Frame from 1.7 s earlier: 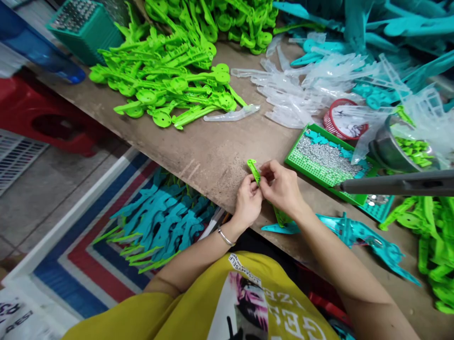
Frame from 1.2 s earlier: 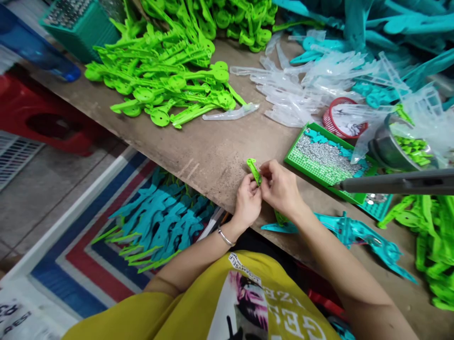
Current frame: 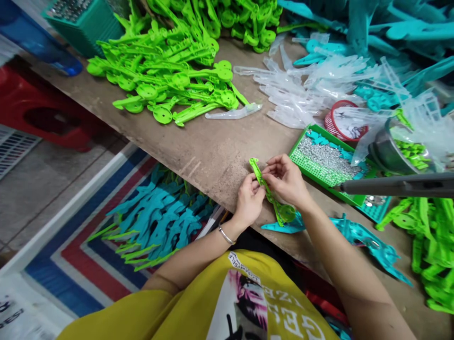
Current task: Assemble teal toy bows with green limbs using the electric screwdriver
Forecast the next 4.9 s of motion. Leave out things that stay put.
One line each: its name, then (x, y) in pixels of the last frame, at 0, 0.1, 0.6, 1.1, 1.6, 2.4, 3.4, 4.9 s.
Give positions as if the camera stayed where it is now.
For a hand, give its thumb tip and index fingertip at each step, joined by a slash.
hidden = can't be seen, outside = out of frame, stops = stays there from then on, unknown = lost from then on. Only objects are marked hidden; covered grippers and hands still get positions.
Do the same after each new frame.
right hand: (264, 176)/(269, 165) (264, 176)/(269, 163) (260, 173)/(263, 172) (265, 177)/(261, 175) (267, 177)/(259, 175) (265, 176)/(257, 177) (263, 181)/(264, 165) (273, 206)/(275, 198)

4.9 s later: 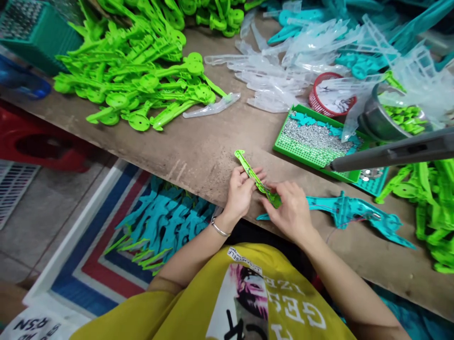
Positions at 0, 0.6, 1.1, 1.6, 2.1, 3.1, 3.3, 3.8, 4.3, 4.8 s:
left hand: (259, 175)/(249, 169) (272, 189)/(251, 165) (274, 187)/(237, 155) (271, 191)/(263, 167) (269, 189)/(256, 162) (287, 216)/(295, 201) (291, 216)/(296, 199) (296, 212)/(299, 198) stops
right hand: (264, 197)/(266, 188) (270, 199)/(269, 203) (280, 196)/(277, 198) (280, 197)/(278, 199) (295, 203)/(289, 203) (301, 197)/(298, 198) (305, 201)/(297, 201) (315, 201)/(305, 201) stops

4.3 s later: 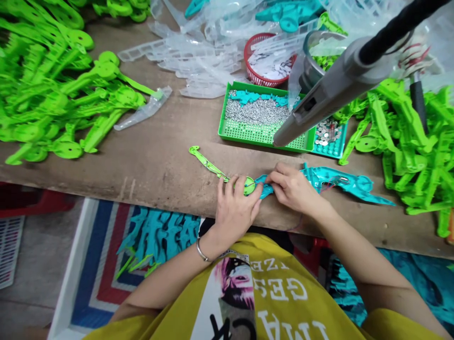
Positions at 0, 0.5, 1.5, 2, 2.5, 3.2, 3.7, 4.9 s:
clear plastic blade piece: (145, 111) (145, 111) (145, 111) (145, 111) (145, 111) (153, 112) (212, 189) (216, 181)
left hand: (257, 199)/(262, 184) (257, 199)/(262, 183) (257, 199)/(264, 182) (256, 199)/(264, 183) (256, 198)/(261, 178) (150, 111)/(153, 113) (198, 191)/(215, 185) (216, 177)/(195, 157)
right hand: (273, 181)/(266, 185) (271, 181)/(266, 182) (279, 176)/(278, 178) (288, 176)/(286, 180) (293, 182)/(282, 181) (292, 182)/(282, 180) (251, 207)/(241, 188) (245, 185)/(242, 176)

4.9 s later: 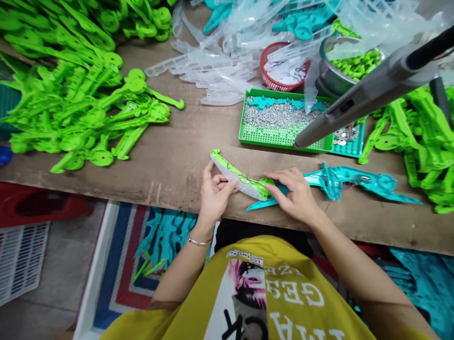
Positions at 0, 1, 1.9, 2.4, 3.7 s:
left hand: (239, 179)/(216, 160) (240, 181)/(212, 159) (236, 176)/(221, 154) (171, 55)/(159, 30) (128, 50)/(133, 28)
right hand: (267, 185)/(263, 177) (259, 195)/(254, 182) (258, 192)/(253, 182) (257, 192)/(253, 179) (257, 188)/(253, 178)

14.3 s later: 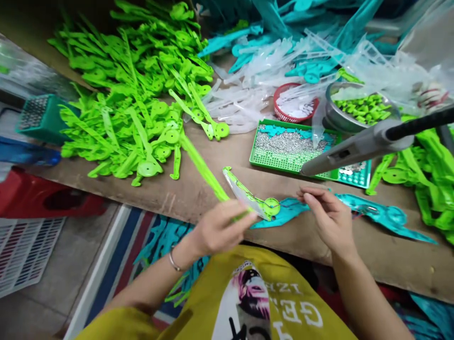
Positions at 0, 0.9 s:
green bow limb cover: (211, 181) (269, 189)
left hand: (241, 224)/(258, 219) (245, 202)/(223, 182)
right hand: (303, 197)/(298, 191) (258, 198)/(259, 195)

